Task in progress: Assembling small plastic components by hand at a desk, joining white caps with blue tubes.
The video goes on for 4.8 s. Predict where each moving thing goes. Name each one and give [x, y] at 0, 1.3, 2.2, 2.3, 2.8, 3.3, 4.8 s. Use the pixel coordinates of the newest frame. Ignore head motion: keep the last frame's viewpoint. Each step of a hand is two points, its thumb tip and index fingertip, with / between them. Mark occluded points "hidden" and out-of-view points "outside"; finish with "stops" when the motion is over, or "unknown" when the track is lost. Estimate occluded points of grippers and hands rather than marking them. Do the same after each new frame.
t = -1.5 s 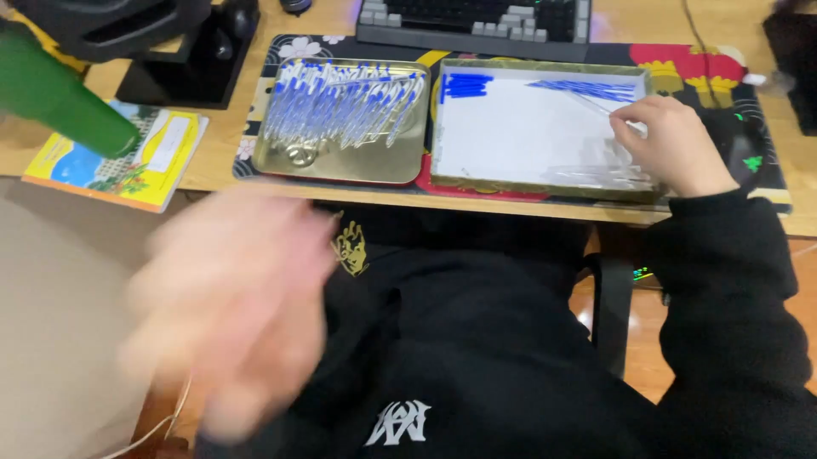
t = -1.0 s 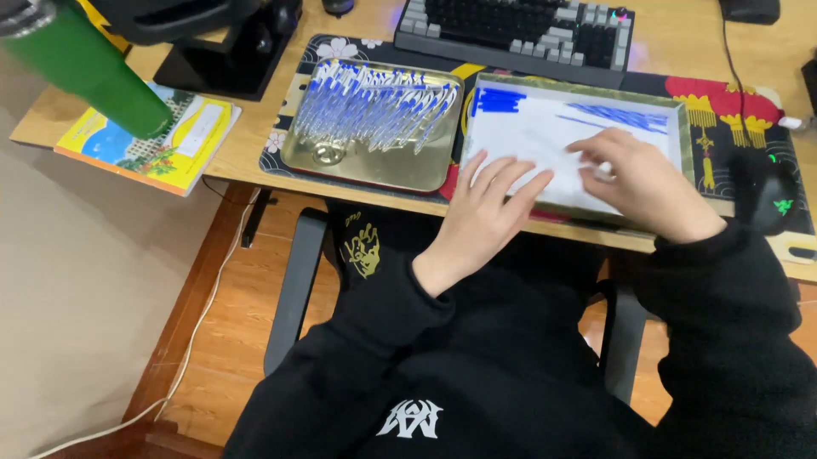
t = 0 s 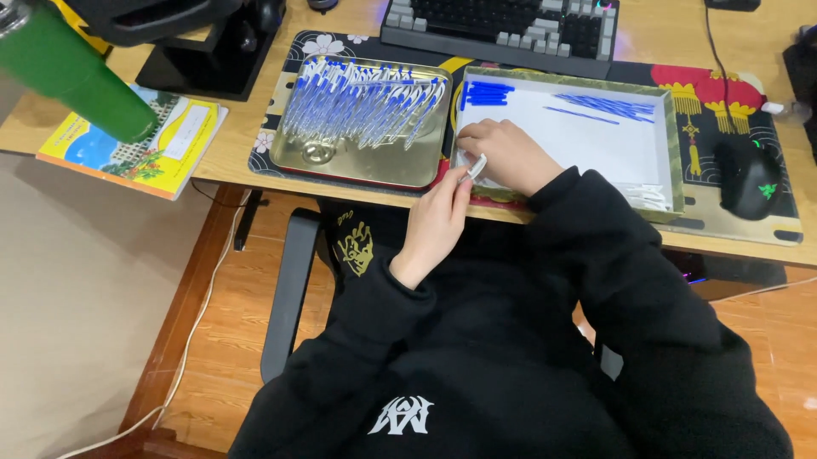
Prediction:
clear pen barrel with white clip: [474, 171] [473, 187] [478, 187] [475, 188] [468, 184] [470, 187] [475, 207]
thin blue ink refill: [581, 115] [581, 115] [581, 115] [581, 115] [581, 115] [568, 112] [542, 182]
left hand: [468, 183]/[472, 173] [488, 190]/[474, 192] [491, 194]/[478, 191] [489, 194]/[477, 191] [478, 188]/[471, 183] [486, 193]/[472, 186] [499, 210]/[489, 204]
right hand: [467, 157]/[465, 151] [494, 183]/[497, 174] [497, 185]/[494, 180] [495, 185]/[490, 180] [586, 92]/[589, 91] [580, 116]/[585, 115] [526, 183]/[529, 174]

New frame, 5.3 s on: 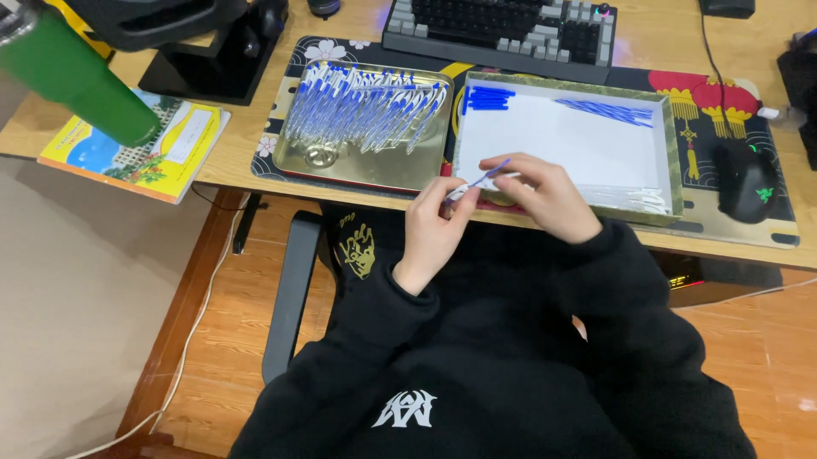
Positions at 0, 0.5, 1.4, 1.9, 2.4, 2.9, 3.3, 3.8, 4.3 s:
clear pen barrel with white clip: [457, 193] [446, 191] [455, 193] [453, 198] [449, 209] [455, 208] [459, 205] [467, 208] [476, 199]
left hand: [477, 191]/[469, 192] [466, 186]/[459, 190] [475, 192]/[467, 195] [474, 197]/[478, 182] [477, 200]/[481, 192] [485, 208]/[492, 193] [479, 205]/[486, 187] [486, 210]/[488, 187] [480, 209]/[480, 180]
right hand: [495, 177]/[484, 170] [464, 153]/[460, 140] [500, 106]/[499, 95] [481, 194]/[472, 188] [489, 199]/[484, 188] [494, 200]/[486, 190] [506, 191]/[494, 184] [493, 198]/[484, 193] [495, 218]/[485, 174]

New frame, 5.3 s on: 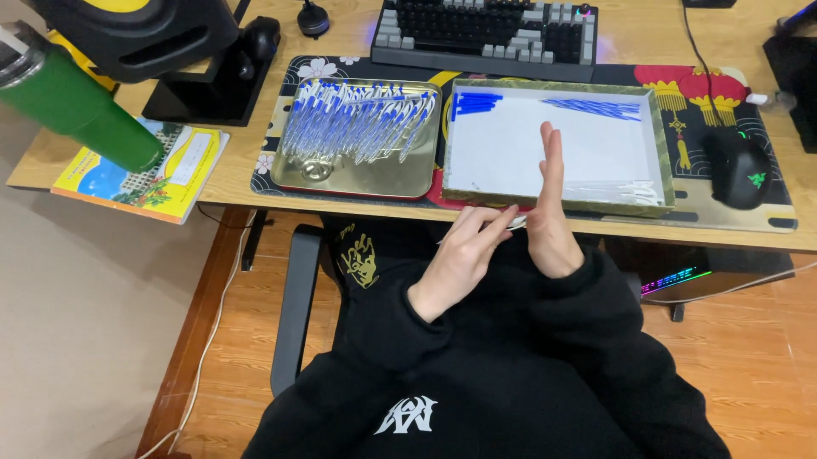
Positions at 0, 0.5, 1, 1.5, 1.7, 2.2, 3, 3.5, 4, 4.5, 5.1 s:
clear pen barrel with white clip: [500, 226] [495, 214] [493, 212] [463, 180] [406, 120] [420, 109] hidden hidden hidden hidden hidden
blue plastic pen plunger: hidden [522, 207] [518, 205] [483, 165] hidden hidden hidden hidden hidden hidden hidden
clear pen barrel with white clip: hidden hidden hidden hidden hidden hidden hidden hidden hidden [607, 191] [529, 155]
left hand: [508, 232]/[516, 210] [488, 221]/[499, 201] [486, 217]/[494, 200] [458, 192]/[460, 176] [411, 141]/[402, 108] [424, 135]/[419, 119] [444, 137]/[440, 111] [440, 141]/[438, 115] [433, 154]/[433, 130] [438, 158]/[440, 135] [490, 177]/[486, 140]
right hand: [536, 221]/[555, 131] [599, 210]/[615, 124] [633, 205]/[646, 127] [621, 199]/[639, 125] [653, 148]/[684, 105] [604, 132]/[615, 96] [578, 122]/[587, 116] [583, 116]/[594, 105] [578, 184]/[588, 184] [596, 191]/[593, 185] [539, 147]/[534, 144]

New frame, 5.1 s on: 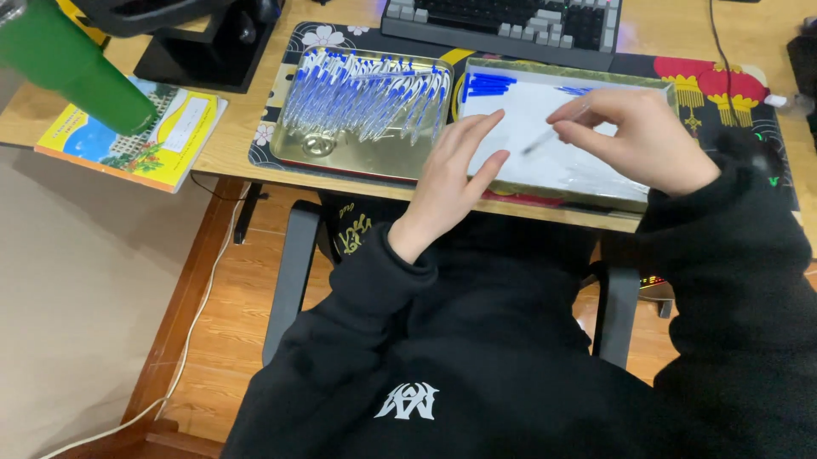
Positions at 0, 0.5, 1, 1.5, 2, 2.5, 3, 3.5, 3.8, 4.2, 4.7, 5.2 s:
clear pen barrel with white clip: [546, 135] [386, 125] [391, 156] [403, 162] [454, 194] [455, 197] [455, 196] [456, 185] [470, 193] [467, 189] stops
left hand: [504, 156]/[502, 117] [381, 125]/[383, 115] [377, 138]/[388, 138] [392, 143]/[401, 145] [465, 179]/[451, 195] [466, 179]/[452, 196] [467, 177]/[452, 195] [474, 182]/[478, 184] [490, 195]/[490, 188] [486, 190]/[486, 179] [480, 188]/[487, 183] [478, 185]/[484, 182]
right hand: [559, 128]/[553, 124] [481, 123]/[474, 115] [471, 147]/[464, 145] [459, 154]/[456, 143] [465, 163]/[454, 148] [461, 169]/[459, 160] [485, 172]/[486, 167] [498, 161]/[492, 149] [488, 184]/[489, 177] [489, 182]/[484, 177] [580, 96]/[580, 97] [608, 109]/[618, 97]

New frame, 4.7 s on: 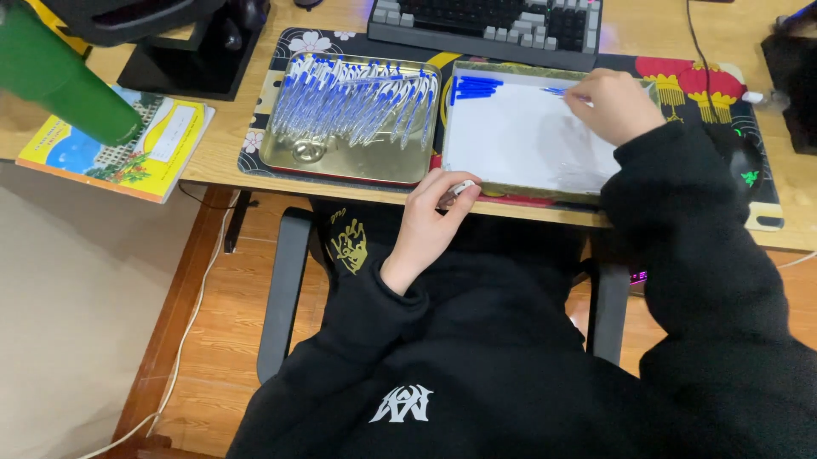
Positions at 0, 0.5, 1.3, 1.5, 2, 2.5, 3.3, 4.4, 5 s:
clear pen barrel with white clip: [458, 189] [457, 187] [464, 200] [470, 205] [463, 203] [457, 198] [453, 195] [443, 186] [458, 204]
thin blue ink refill: hidden hidden [576, 156] [557, 171] [526, 171] [495, 178] hidden hidden hidden
blue plastic pen plunger: hidden hidden hidden hidden hidden hidden hidden [485, 153] [497, 189]
left hand: [474, 190]/[480, 185] [472, 188]/[477, 184] [486, 203]/[485, 192] [492, 204]/[498, 192] [488, 201]/[492, 189] [479, 195]/[483, 184] [475, 191]/[482, 183] [455, 179]/[461, 162] [483, 198]/[491, 186]
right hand: [568, 97]/[568, 98] [595, 109]/[605, 97] [569, 151]/[562, 155] [581, 158]/[579, 148] [541, 158]/[545, 153] [493, 175]/[489, 168] [483, 103]/[491, 97] [483, 159]/[471, 152] [500, 190]/[496, 181]

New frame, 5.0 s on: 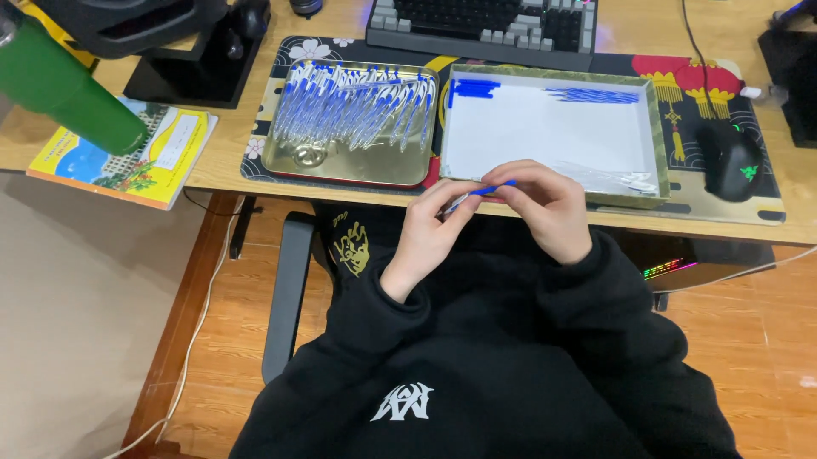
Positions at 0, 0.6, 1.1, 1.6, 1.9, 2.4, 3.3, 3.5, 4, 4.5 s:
clear pen barrel with white clip: [454, 204] [464, 211] [466, 212] [464, 212] [465, 213] [469, 216] [479, 205] [481, 202] [472, 202] [517, 229]
blue plastic pen plunger: [493, 189] [513, 203] [505, 196] [506, 194] [501, 195] [503, 198] [497, 195] [490, 197] [493, 190] hidden
left hand: [479, 197]/[486, 186] [486, 206]/[494, 197] [488, 208]/[493, 198] [489, 205]/[496, 191] [490, 208]/[494, 195] [493, 211]/[497, 199] [488, 211]/[494, 182] [481, 209]/[490, 182] [486, 213]/[492, 181] [513, 236]/[523, 224]
right hand: [495, 189]/[491, 180] [500, 209]/[496, 201] [512, 187]/[504, 183] [512, 182]/[507, 181] [508, 185]/[504, 183] [508, 184]/[504, 183] [504, 195]/[497, 172] [494, 207]/[487, 177] [527, 200]/[521, 162] [506, 225]/[521, 160]

